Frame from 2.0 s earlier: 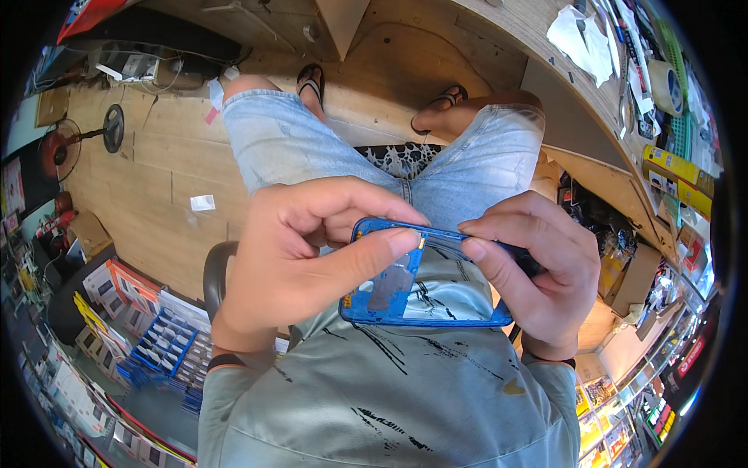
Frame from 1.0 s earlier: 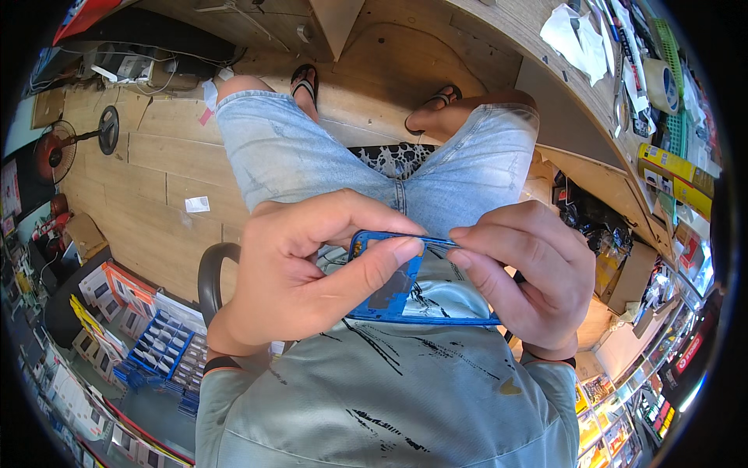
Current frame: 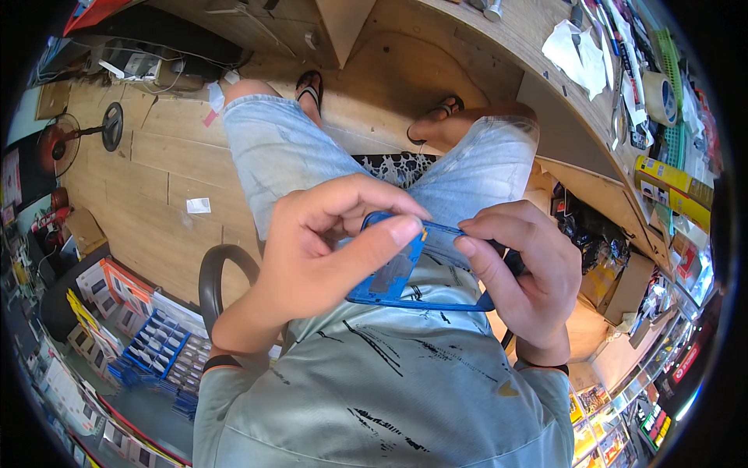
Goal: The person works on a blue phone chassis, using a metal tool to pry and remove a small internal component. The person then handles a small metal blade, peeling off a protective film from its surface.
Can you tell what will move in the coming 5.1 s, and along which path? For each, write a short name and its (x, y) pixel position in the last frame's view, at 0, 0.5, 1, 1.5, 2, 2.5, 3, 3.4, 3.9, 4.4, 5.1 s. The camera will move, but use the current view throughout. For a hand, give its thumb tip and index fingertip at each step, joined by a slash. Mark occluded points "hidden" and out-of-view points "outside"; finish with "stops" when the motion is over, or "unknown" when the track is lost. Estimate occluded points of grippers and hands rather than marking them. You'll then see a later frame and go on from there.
blue phone chassis: (423, 264) (386, 218) (396, 225) (407, 228) (409, 231) (404, 232) (407, 231) (411, 226) (416, 232) (416, 238) (407, 237)
left hand: (401, 237)/(406, 208) (324, 198)/(447, 161) (359, 246)/(436, 170) (400, 269)/(434, 178) (397, 272)/(439, 180) (373, 241)/(441, 181) (385, 242)/(438, 179) (407, 258)/(433, 172) (426, 285)/(422, 168) (410, 282)/(435, 180) (366, 243)/(446, 179)
right hand: (467, 243)/(473, 225) (450, 223)/(457, 200) (435, 229)/(441, 207) (436, 238)/(437, 211) (432, 233)/(442, 219) (433, 225)/(441, 220) (442, 220)/(451, 204) (441, 218)/(448, 202) (436, 230)/(441, 208) (440, 226)/(447, 214) (441, 227)/(451, 213)

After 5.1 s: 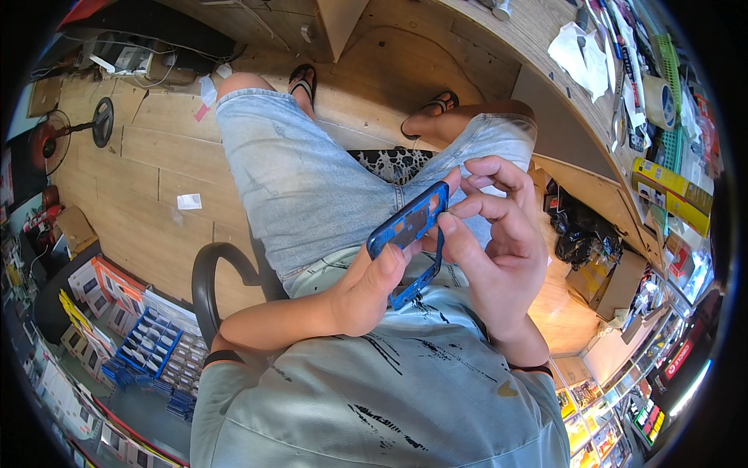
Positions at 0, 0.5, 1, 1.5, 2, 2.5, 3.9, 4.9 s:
blue phone chassis: (413, 238) (394, 225) (397, 221) (400, 218) (401, 222) (397, 229) (406, 230) (410, 236)
left hand: (376, 245)/(450, 178) (360, 185)/(439, 175) (376, 207)/(437, 183) (402, 217)/(440, 185) (414, 226)/(443, 186) (336, 211)/(439, 179) (361, 239)/(445, 188) (384, 263)/(438, 196)
right hand: (446, 226)/(457, 213) (456, 231)/(462, 214) (440, 217)/(455, 206) (445, 213)/(458, 204) (438, 213)/(451, 205) (432, 223)/(442, 213) (437, 221)/(450, 218) (440, 218)/(449, 211)

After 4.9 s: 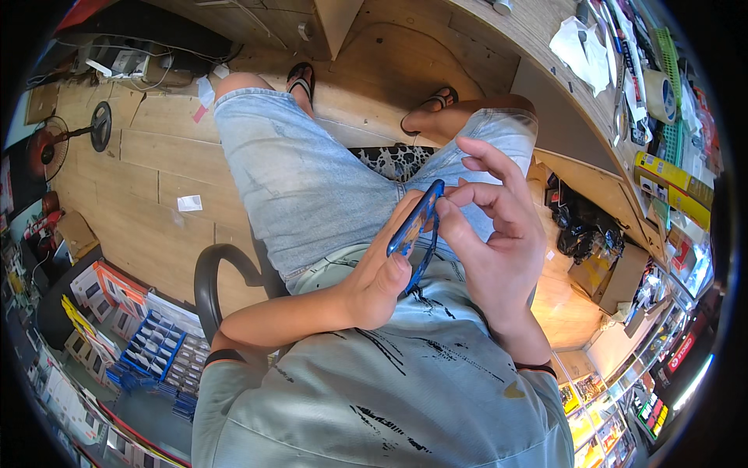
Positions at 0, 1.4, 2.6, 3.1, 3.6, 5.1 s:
blue phone chassis: (416, 230) (397, 226) (410, 227) (404, 224) (407, 225) (417, 233)
left hand: (391, 257)/(442, 189) (306, 230)/(432, 166) (351, 251)/(446, 180) (324, 205)/(446, 172) (348, 215)/(445, 177) (368, 249)/(446, 186)

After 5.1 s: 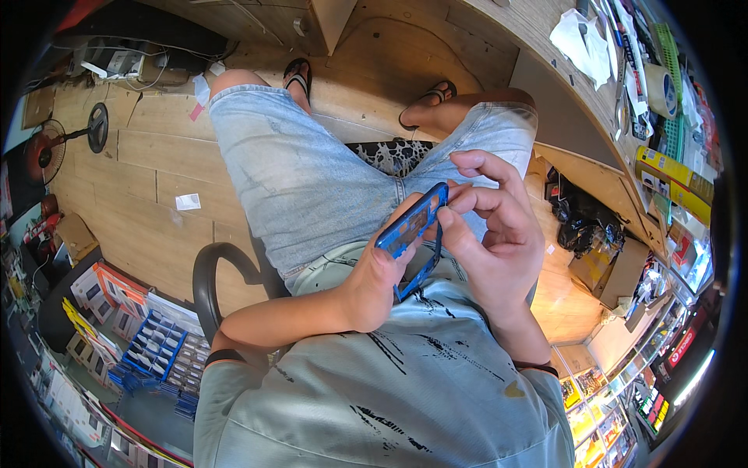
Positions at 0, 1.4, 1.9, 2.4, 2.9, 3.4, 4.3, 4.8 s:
left hand: (364, 253)/(445, 185) (351, 245)/(441, 175) (349, 231)/(443, 172) (325, 181)/(444, 165) (335, 178)/(445, 174) (331, 179)/(450, 175) (337, 178)/(454, 180) (350, 176)/(463, 183)

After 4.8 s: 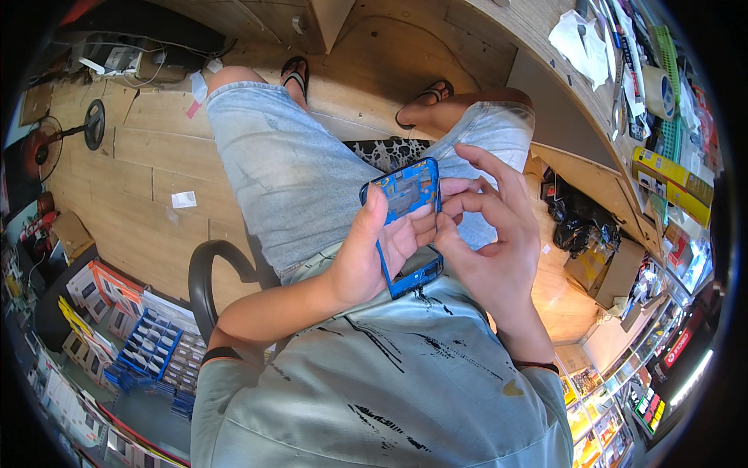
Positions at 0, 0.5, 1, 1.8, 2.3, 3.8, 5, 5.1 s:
metal tweezers: hidden hidden hidden (625, 73) (669, 85) (541, 250) stops
left hand: (349, 172)/(461, 181) (346, 172)/(447, 176) (351, 169)/(444, 186) (333, 158)/(455, 206) (330, 160)/(456, 220) (448, 230)/(456, 206) (450, 228)/(458, 198) (451, 229)/(461, 199)
right hand: (452, 223)/(458, 210) (451, 219)/(456, 208) (454, 222)/(460, 213) (618, 78)/(629, 89) (664, 94)/(671, 96) (545, 278)/(570, 259) (531, 268)/(566, 252) (532, 270)/(566, 252)

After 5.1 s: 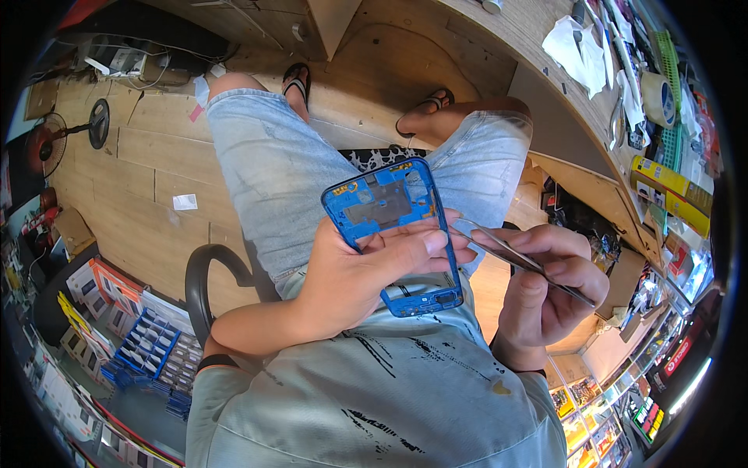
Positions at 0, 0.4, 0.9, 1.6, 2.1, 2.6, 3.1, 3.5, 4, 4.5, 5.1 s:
metal tweezers: (524, 261) (522, 262) (522, 262) (544, 289) (494, 302) (477, 289) (470, 286) (466, 285) (458, 284) (463, 284) (467, 284)
left hand: (435, 241)/(447, 210) (437, 240)/(446, 213) (435, 240)/(445, 213) (426, 224)/(442, 193) (422, 222)/(439, 192) (423, 227)/(436, 195) (424, 227)/(436, 196) (424, 227)/(439, 198) (422, 225)/(435, 198) stops
right hand: (516, 284)/(553, 267) (516, 286)/(553, 269) (518, 285)/(552, 269) (562, 342)/(569, 293) (444, 312)/(473, 275) (433, 291)/(456, 263) (431, 281)/(450, 255) (434, 275)/(448, 252) (438, 266)/(445, 248) (435, 271)/(448, 248) (435, 265)/(452, 244)

